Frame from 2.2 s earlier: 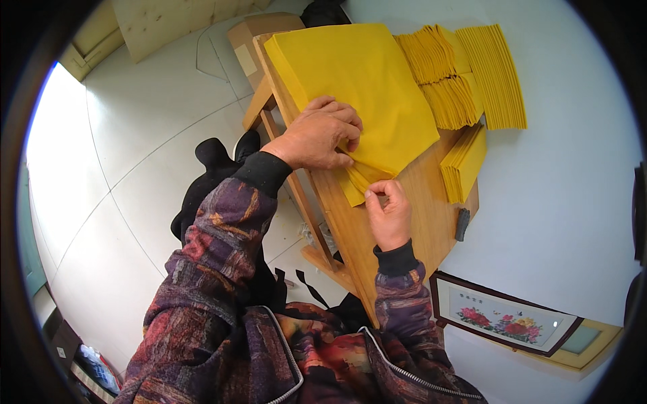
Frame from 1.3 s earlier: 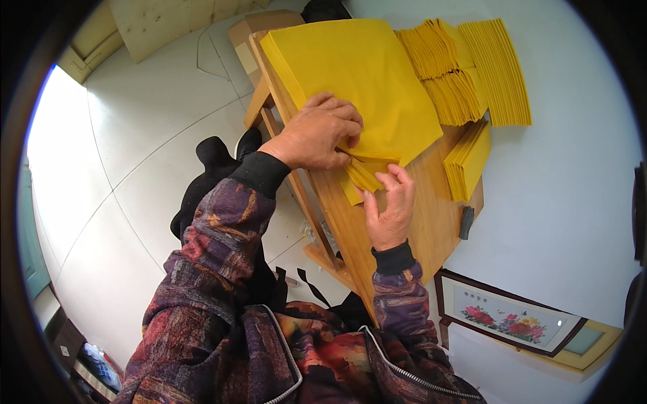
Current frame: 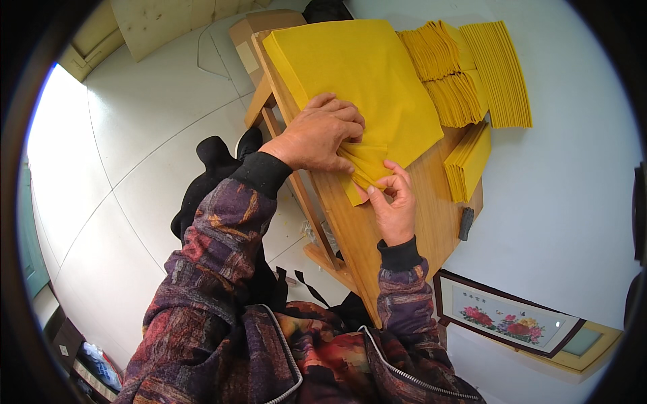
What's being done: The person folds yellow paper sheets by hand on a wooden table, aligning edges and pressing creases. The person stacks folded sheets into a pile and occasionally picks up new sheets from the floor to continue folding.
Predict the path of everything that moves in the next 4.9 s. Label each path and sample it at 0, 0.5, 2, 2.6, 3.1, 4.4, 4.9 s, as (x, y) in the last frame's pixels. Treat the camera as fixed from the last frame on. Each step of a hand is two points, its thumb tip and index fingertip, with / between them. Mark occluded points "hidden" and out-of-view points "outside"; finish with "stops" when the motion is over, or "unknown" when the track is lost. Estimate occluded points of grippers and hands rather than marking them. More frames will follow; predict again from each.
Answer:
left hand: (346, 168)/(351, 143) (344, 163)/(348, 144) (348, 165)/(346, 146) (347, 166)/(346, 146) (348, 167)/(347, 145) (348, 155)/(349, 144) (348, 155)/(349, 144)
right hand: (370, 189)/(378, 188) (369, 189)/(379, 187) (369, 189)/(378, 189) (376, 180)/(380, 186) (382, 177)/(383, 184) (370, 192)/(374, 191) (370, 188)/(375, 191)

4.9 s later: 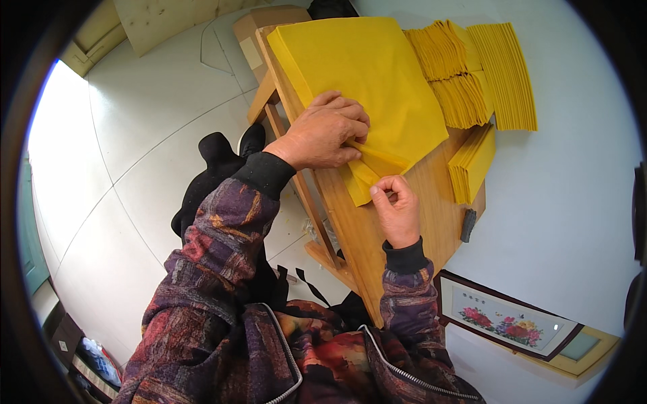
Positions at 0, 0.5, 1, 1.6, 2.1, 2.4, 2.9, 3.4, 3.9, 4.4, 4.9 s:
thin batch of yellow paper sheets: (362, 86) (362, 86) (364, 86) (381, 90) (404, 209) (409, 238) (406, 241) (392, 230) stops
left hand: (352, 154)/(353, 143) (353, 162)/(350, 145) (351, 154)/(351, 145) (346, 156)/(371, 113) (334, 166)/(361, 139) (346, 247)/(368, 233) (346, 244)/(359, 226) (377, 169)/(388, 147) (386, 148)/(389, 131) (388, 154)/(388, 139) (383, 170)/(392, 151)
right hand: (373, 188)/(378, 191) (391, 169)/(393, 175) (383, 188)/(406, 160) (394, 177)/(401, 174) (391, 280)/(397, 280) (391, 293)/(396, 295) (401, 300)/(400, 294) (414, 272)/(426, 266) (408, 270)/(422, 262) (409, 268)/(424, 260) (406, 266)/(418, 260)

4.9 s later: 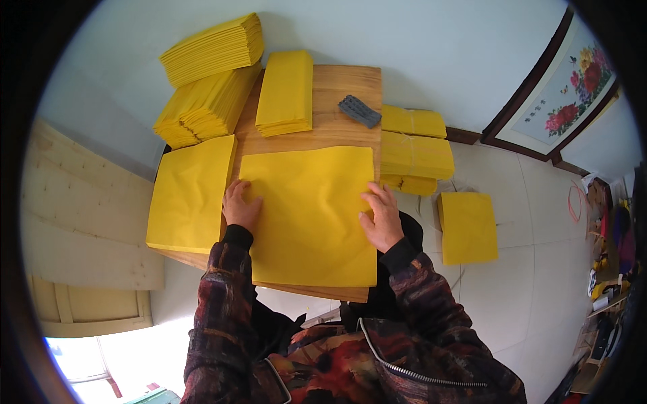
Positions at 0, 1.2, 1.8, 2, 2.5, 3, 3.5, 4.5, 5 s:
left hand: (256, 199)/(246, 185) (247, 202)/(245, 187) (246, 203)/(246, 188) (246, 203)/(246, 187) (246, 199)/(242, 181) (246, 197)/(238, 179) (241, 199)/(240, 182) (274, 207)/(258, 186) (266, 246)/(249, 225)
right hand: (363, 214)/(365, 196) (352, 199)/(346, 181) (348, 179)/(347, 158) (352, 167)/(350, 148) (333, 173)/(329, 160) (322, 193)/(316, 179) (335, 183)/(333, 163) (342, 184)/(335, 162) (341, 180)/(334, 159)

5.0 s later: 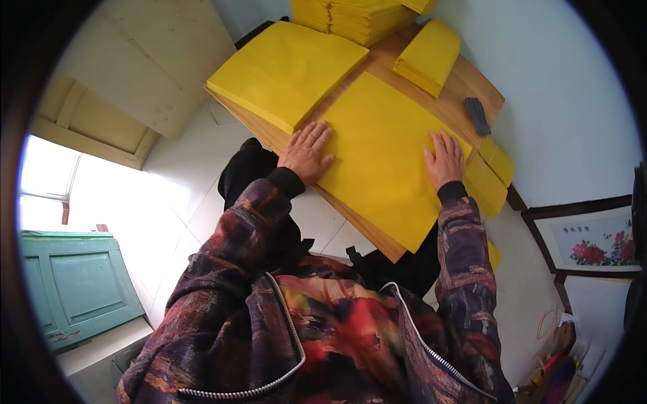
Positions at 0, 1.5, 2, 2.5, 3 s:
left hand: (331, 157)/(328, 129) (308, 102)/(309, 79) (360, 147)/(372, 119) (322, 156)/(325, 130) (314, 153)/(315, 129)

